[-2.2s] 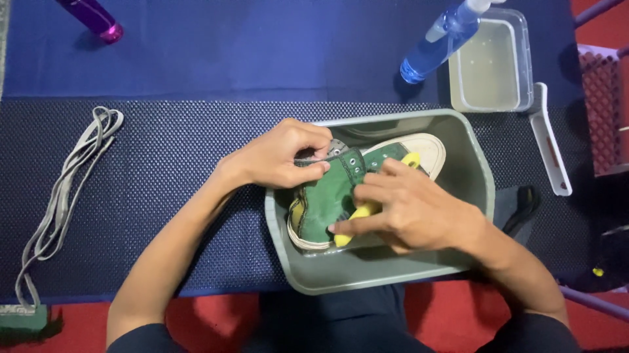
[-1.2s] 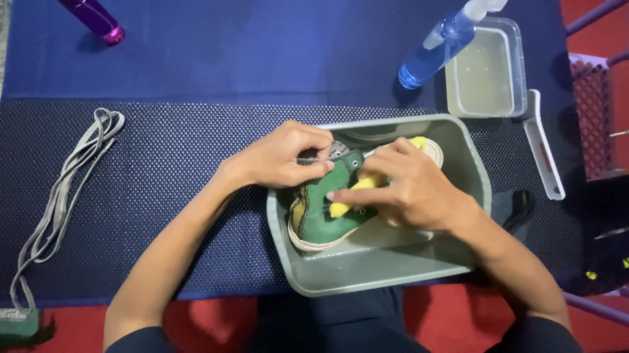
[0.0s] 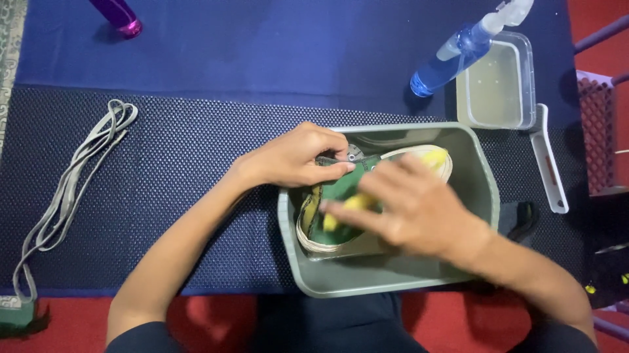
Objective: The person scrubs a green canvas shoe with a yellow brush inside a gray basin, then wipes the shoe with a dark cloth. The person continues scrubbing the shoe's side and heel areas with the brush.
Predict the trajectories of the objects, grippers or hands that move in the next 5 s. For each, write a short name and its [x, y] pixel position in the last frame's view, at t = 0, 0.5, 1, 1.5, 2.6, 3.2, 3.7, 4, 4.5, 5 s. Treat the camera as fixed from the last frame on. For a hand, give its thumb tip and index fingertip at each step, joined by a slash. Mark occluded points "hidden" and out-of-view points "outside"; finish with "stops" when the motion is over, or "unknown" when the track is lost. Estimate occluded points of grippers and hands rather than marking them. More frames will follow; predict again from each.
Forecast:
yellow brush: [379, 191] [369, 205] [370, 210] [365, 214] [379, 195] [364, 216] [369, 209] [385, 194] [380, 211] [376, 222]
right hand: [353, 204]/[322, 202] [347, 221]/[315, 217] [348, 219]/[318, 223] [350, 219]/[314, 231] [364, 206]/[327, 205] [349, 226]/[315, 229] [360, 219]/[323, 223] [369, 204]/[335, 203] [356, 228]/[328, 225] [361, 232]/[329, 239]

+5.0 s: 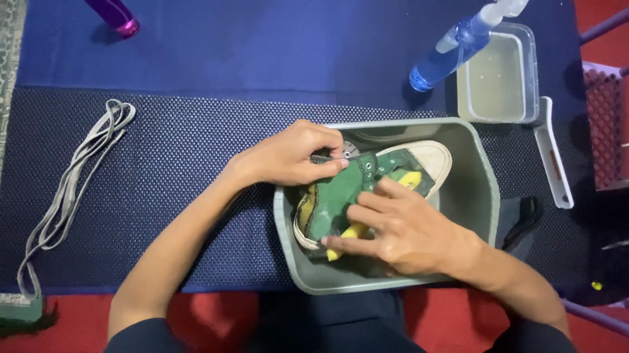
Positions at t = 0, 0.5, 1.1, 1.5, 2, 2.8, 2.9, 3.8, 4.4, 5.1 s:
green canvas shoe: [360, 191] [362, 189] [361, 190] [368, 192] [373, 194] [367, 196] stops
yellow brush: [371, 219] [379, 209] [378, 215] [538, 155] [494, 165] [505, 193] stops
dark cloth with yellow marking: [520, 220] [520, 220] [520, 220] [520, 220] [520, 220] [578, 217] [449, 201] [438, 192] [364, 209] [364, 207]
right hand: [355, 229]/[323, 235] [371, 223]/[334, 225] [362, 229]/[332, 234] [543, 163]/[542, 138] [499, 160]/[499, 167] [588, 254]/outside [427, 255]/[479, 189] [446, 225]/[480, 225] [334, 260]/[312, 244] [352, 263]/[328, 246]

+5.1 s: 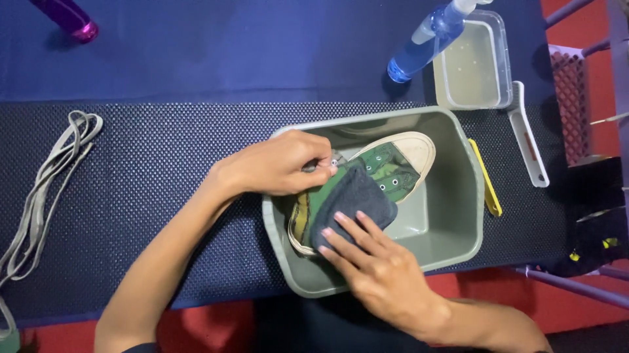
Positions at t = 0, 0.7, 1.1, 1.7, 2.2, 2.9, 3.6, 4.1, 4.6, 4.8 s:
green canvas shoe: [354, 192] [357, 193] [362, 195] [360, 198] [362, 198] [363, 197] [362, 197] [358, 197] [367, 196] [371, 197]
dark cloth with yellow marking: [354, 206] [380, 211] [367, 192] [370, 215] [388, 185] [382, 186] [386, 193] [425, 199] [597, 251] [511, 234]
left hand: [331, 171]/[308, 176] [328, 175]/[309, 183] [337, 154]/[309, 178] [324, 235]/[313, 204] [334, 201]/[319, 204] [320, 205]/[305, 196] [319, 206]/[306, 198] [320, 206]/[304, 200] [312, 252]/[319, 210] [327, 253]/[312, 222]
right hand: [346, 263]/[320, 248] [374, 271]/[331, 240] [375, 233]/[329, 204] [390, 268]/[340, 249] [375, 228]/[342, 211] [380, 237]/[337, 205] [398, 234]/[359, 202] [458, 216]/[441, 192] [607, 240]/[623, 215] [550, 217]/[567, 190]

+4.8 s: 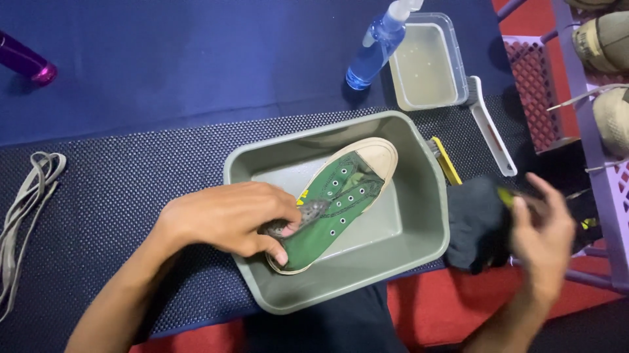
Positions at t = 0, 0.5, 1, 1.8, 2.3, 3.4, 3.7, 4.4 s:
green canvas shoe: [329, 206] [323, 204] [327, 192] [354, 211] [342, 220] [344, 219] [344, 221] [305, 191]
yellow brush: [449, 169] [449, 169] [449, 169] [449, 169] hidden [488, 117] [467, 99] [477, 119]
dark cloth with yellow marking: [480, 224] [466, 222] stops
gray plastic basin: [337, 210] [337, 210] [345, 191] [357, 193] [360, 195] [360, 195] [360, 195] [351, 194]
left hand: [290, 266]/[273, 237] [289, 231]/[284, 221] [301, 211]/[296, 199] [385, 237]/[375, 225] [336, 214]/[322, 210] [351, 225]/[334, 222] [357, 238]/[336, 220] [321, 147]/[309, 110]
right hand: [518, 202]/[530, 174] [472, 157]/[456, 146] [413, 118]/[407, 92] [397, 115]/[391, 89] [444, 89]/[437, 76] [476, 121]/[486, 96] [451, 118]/[453, 81] [470, 135]/[471, 100]

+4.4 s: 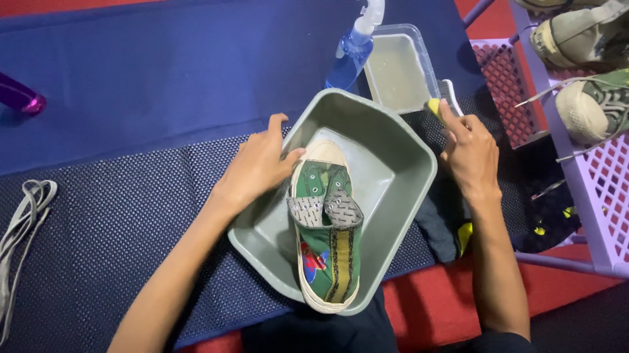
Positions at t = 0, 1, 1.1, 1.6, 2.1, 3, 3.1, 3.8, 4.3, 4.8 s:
green canvas shoe: [325, 226] [325, 226] [325, 226] [289, 201] [291, 201] [292, 201] [290, 201] [289, 199] [293, 200] [296, 199]
yellow brush: [447, 123] [452, 128] [446, 125] [420, 164] [353, 179] [360, 185] [357, 188] [352, 214] [359, 223] [377, 218]
gray plastic basin: [333, 201] [283, 172] stops
left hand: [302, 158]/[288, 124] [231, 114]/[209, 89] [252, 128]/[247, 132] [328, 189]/[287, 205] [309, 171]/[280, 203] [307, 144]/[278, 210] [321, 154]/[279, 218] [345, 199]/[276, 194] [337, 189]/[320, 199] [342, 193]/[335, 187]
right hand: [445, 138]/[442, 105] [448, 135]/[452, 105] [442, 132]/[446, 104] [421, 159]/[417, 157] [338, 182]/[334, 191] [354, 197]/[334, 198] [353, 202]/[330, 200] [328, 236]/[324, 227] [333, 249]/[330, 235] [350, 243]/[353, 219]

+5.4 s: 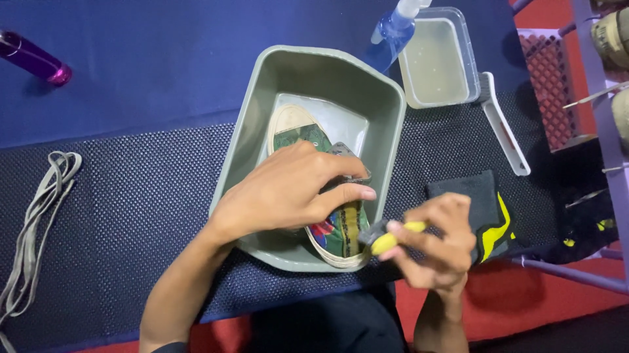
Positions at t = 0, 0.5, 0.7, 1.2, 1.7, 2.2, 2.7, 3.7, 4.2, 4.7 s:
yellow brush: [413, 227] [402, 231] [400, 231] [402, 229] [393, 235] [392, 225] [394, 218] [395, 214] [400, 204] [399, 202]
left hand: [372, 193]/[362, 184] [366, 189]/[342, 192] [365, 191]/[341, 192] [364, 191]/[340, 192] [366, 190]/[336, 193] [367, 192]/[339, 193] [365, 196]/[339, 193] [356, 200]/[331, 202] stops
right hand: [383, 247]/[390, 228] [376, 254]/[379, 237] [376, 257]/[375, 237] [379, 263]/[373, 237] [372, 275]/[367, 249] [379, 260]/[371, 243] [375, 246]/[382, 238] [376, 251]/[369, 225] [373, 236]/[373, 212] [375, 232]/[379, 207]

